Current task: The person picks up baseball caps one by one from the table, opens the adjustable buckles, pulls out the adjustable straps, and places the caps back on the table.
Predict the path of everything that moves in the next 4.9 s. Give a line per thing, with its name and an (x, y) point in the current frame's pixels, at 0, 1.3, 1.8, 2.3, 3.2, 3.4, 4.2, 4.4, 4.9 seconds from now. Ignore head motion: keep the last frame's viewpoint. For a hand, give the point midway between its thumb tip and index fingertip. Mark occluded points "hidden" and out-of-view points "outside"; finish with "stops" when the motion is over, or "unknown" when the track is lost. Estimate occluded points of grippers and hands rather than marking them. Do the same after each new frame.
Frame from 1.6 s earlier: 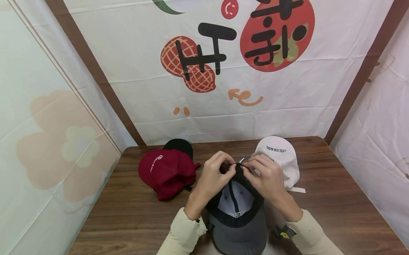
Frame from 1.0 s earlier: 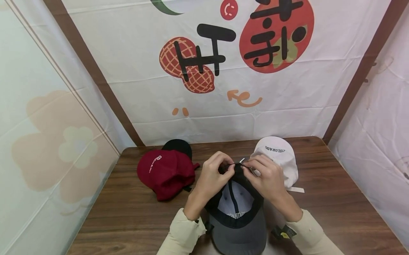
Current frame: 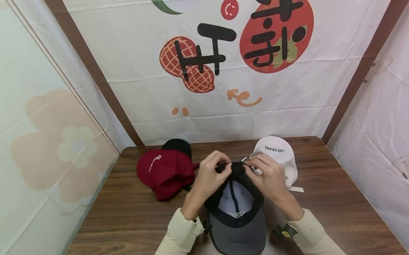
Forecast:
navy-gray baseball cap: (236, 208) (236, 210) (236, 208) (236, 208) (236, 208) (236, 207) (233, 206) (232, 205) (228, 190)
left hand: (222, 164) (217, 165) (219, 165) (221, 168) (223, 165) (225, 166) (221, 161) (219, 160) (208, 148)

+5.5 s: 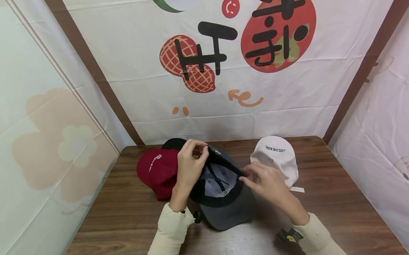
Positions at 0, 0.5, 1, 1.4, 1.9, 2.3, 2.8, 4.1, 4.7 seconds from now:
navy-gray baseball cap: (222, 188) (221, 186) (222, 184) (223, 177) (224, 167) (225, 157) (226, 148) (231, 153) (231, 158)
left hand: (198, 146) (197, 145) (198, 144) (198, 143) (199, 144) (202, 144) (210, 148) (225, 161) (227, 167)
right hand: (234, 175) (235, 180) (236, 177) (237, 170) (238, 163) (240, 158) (243, 153) stops

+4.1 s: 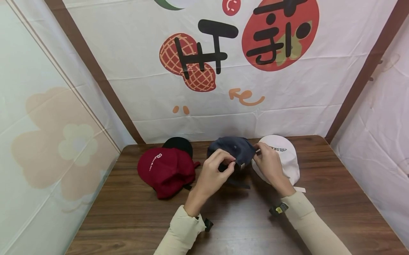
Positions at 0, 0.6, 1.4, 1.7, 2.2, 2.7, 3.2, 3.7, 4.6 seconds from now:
navy-gray baseball cap: (231, 153) (231, 158) (229, 158) (229, 159) stops
left hand: (226, 162) (227, 167) (228, 173) (230, 178) (230, 180) (227, 177) (222, 174) (210, 170) (186, 168)
right hand: (245, 150) (245, 152) (243, 157) (241, 157) (241, 159) (242, 159) (239, 159) (230, 161) (209, 170)

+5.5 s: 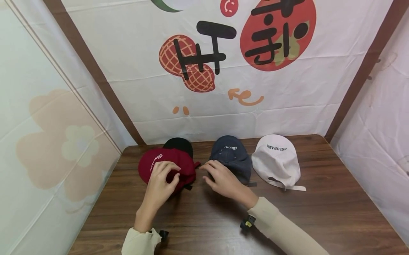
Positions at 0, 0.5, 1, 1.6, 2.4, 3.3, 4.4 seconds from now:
burgundy baseball cap: (167, 171) (167, 171) (167, 172) (168, 172) (175, 171) (183, 173) (194, 174)
left hand: (171, 172) (168, 173) (166, 173) (165, 171) (160, 165) (167, 160) (174, 156)
right hand: (193, 172) (185, 173) (179, 175) (183, 175) (183, 172) (194, 166) (206, 162)

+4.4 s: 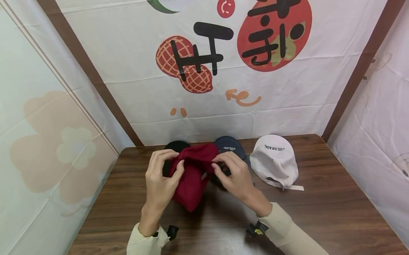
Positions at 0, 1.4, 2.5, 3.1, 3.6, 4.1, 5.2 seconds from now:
burgundy baseball cap: (192, 175) (203, 178) (222, 187) (228, 188) (232, 190) (235, 192) (234, 198)
left hand: (172, 157) (179, 154) (202, 159) (210, 169) (217, 178) (214, 169) (216, 163)
right hand: (204, 163) (221, 172) (234, 170) (236, 165) (237, 162) (237, 159) (235, 164)

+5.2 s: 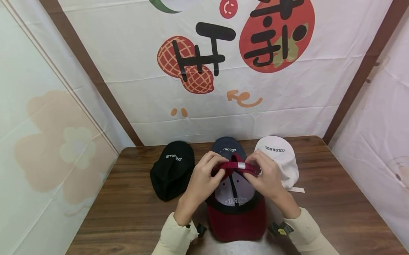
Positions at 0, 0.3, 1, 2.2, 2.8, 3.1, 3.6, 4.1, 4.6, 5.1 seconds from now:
left hand: (217, 164) (230, 168) (234, 171) (230, 167) (225, 164) (226, 165) (225, 171) stops

